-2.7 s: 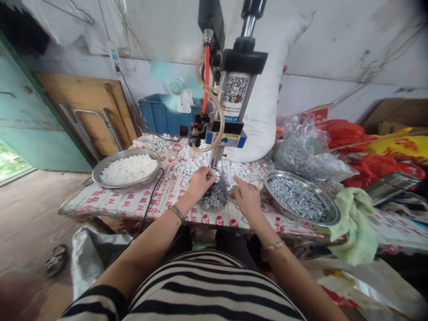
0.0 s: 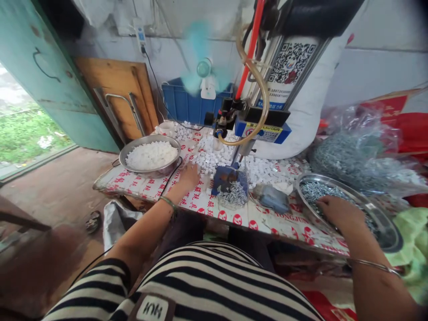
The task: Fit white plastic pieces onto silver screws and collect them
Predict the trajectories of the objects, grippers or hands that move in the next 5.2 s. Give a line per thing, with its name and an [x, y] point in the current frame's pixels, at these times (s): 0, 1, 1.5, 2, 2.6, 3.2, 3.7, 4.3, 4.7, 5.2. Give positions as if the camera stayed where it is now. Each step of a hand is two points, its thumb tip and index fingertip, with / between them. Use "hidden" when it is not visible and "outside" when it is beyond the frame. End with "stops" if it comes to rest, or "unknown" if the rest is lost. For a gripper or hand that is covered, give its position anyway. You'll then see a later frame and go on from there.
silver screw: hidden hidden hidden hidden [258, 203] [256, 204] [245, 181] [239, 184] [240, 189] [238, 190]
left hand: [198, 176]/[198, 167] [195, 167]/[195, 166] [205, 163]/[204, 164] [235, 172]/[237, 171] [221, 185]/[221, 188] [222, 185]/[221, 188] [225, 184]/[226, 185] [236, 188]/[238, 190] [215, 174]/[214, 175] [203, 168]/[203, 164]

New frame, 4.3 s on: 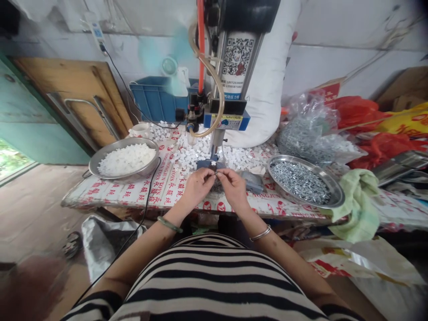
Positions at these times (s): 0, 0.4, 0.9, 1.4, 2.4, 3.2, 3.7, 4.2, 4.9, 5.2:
silver screw: [216, 173] [218, 178] [217, 179] [213, 173] [216, 169] [213, 159] hidden hidden hidden hidden
small white plastic piece: hidden hidden hidden [208, 174] [223, 171] [218, 164] [216, 160] [215, 160] hidden hidden
left hand: [214, 176]/[216, 179] [195, 167]/[195, 169] [184, 165]/[184, 161] [206, 178]/[205, 163] [211, 171]/[210, 166] [214, 162]/[216, 157] [215, 163]/[217, 159] [215, 163]/[217, 159] [213, 167]/[214, 162] [214, 167]/[217, 163]
right hand: [220, 174]/[216, 172] [222, 180]/[218, 178] [220, 181]/[217, 180] [220, 173]/[217, 171] [226, 173]/[221, 169] [217, 162]/[212, 157] [239, 181]/[241, 171] [244, 196]/[247, 186] [218, 169]/[218, 169] [218, 170]/[217, 169]

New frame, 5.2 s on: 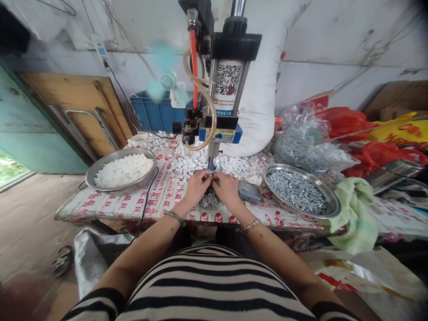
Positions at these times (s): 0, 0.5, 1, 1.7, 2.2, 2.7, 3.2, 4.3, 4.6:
silver screw: hidden hidden hidden [215, 181] [214, 188] [214, 191] [207, 184] [209, 169] [209, 168]
small white plastic piece: hidden hidden hidden hidden hidden hidden [204, 186] [209, 169] [208, 168]
left hand: [210, 177]/[213, 173] [203, 179]/[203, 177] [199, 185]/[201, 188] [213, 189]/[212, 192] [212, 188]/[214, 193] [187, 175]/[188, 174] [206, 190]/[208, 186] [209, 176]/[209, 164] [210, 173]/[211, 166]
right hand: [214, 180]/[214, 179] [258, 178]/[259, 178] [283, 189]/[282, 189] [217, 183]/[214, 180] [216, 190]/[213, 189] [217, 192]/[215, 190] [210, 185]/[205, 184] [213, 169]/[209, 167] [212, 170]/[209, 168]

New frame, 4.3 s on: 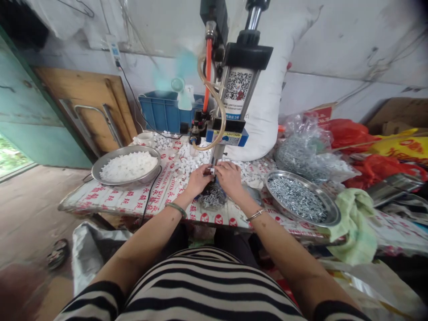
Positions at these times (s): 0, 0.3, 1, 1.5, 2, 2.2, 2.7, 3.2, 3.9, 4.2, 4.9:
silver screw: hidden hidden hidden hidden hidden hidden hidden hidden [220, 180] [218, 186] [216, 191]
left hand: [212, 177]/[213, 166] [213, 174]/[214, 168] [214, 174]/[215, 170] [216, 176]/[214, 171] [210, 180]/[213, 173] [209, 180]/[208, 172] [201, 187]/[201, 190] [196, 187]/[200, 187] [210, 187]/[211, 189] [215, 189]/[216, 192] [178, 173]/[178, 172]
right hand: [216, 171]/[213, 169] [216, 172]/[212, 169] [246, 204]/[248, 195] [246, 209]/[248, 199] [218, 182]/[218, 169] [224, 181]/[225, 169] [289, 197]/[288, 199] [302, 202]/[295, 201] [224, 181]/[222, 179] [221, 184]/[219, 182] [219, 194]/[217, 192]

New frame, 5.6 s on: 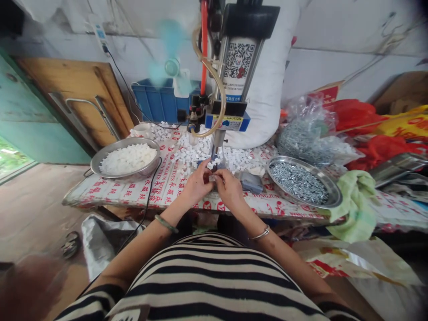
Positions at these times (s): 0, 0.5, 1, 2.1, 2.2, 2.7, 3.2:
silver screw: [214, 177] [211, 176] [216, 182] [213, 160] hidden hidden hidden
small white plastic piece: [211, 178] [211, 177] [216, 187] [212, 160] stops
left hand: [211, 182]/[211, 159] [213, 179]/[207, 161] [217, 185]/[216, 177] [214, 165]/[214, 158] stops
right hand: [217, 177]/[213, 176] [217, 179]/[211, 172] [219, 189]/[213, 182] [217, 160]/[214, 158] [217, 161]/[213, 157] [237, 178]/[238, 170] [241, 194]/[243, 184]

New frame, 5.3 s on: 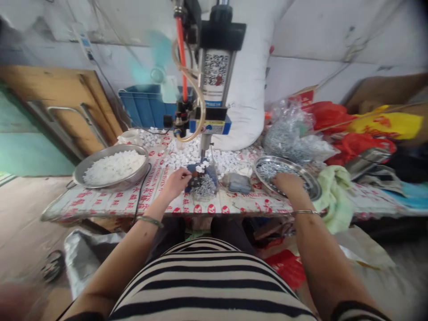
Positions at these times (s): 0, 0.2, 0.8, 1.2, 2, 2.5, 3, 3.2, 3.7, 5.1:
silver screw: hidden hidden hidden hidden [206, 181] [208, 179] [211, 175] [211, 180] [214, 193] [200, 183]
left hand: [190, 177]/[190, 178] [193, 177]/[191, 175] [199, 178]/[196, 174] [203, 180]/[200, 175] [206, 185]/[206, 173] [210, 180]/[208, 177] [214, 177]/[210, 175] [195, 170]/[195, 169] [177, 175]/[181, 172] [201, 185]/[201, 178]

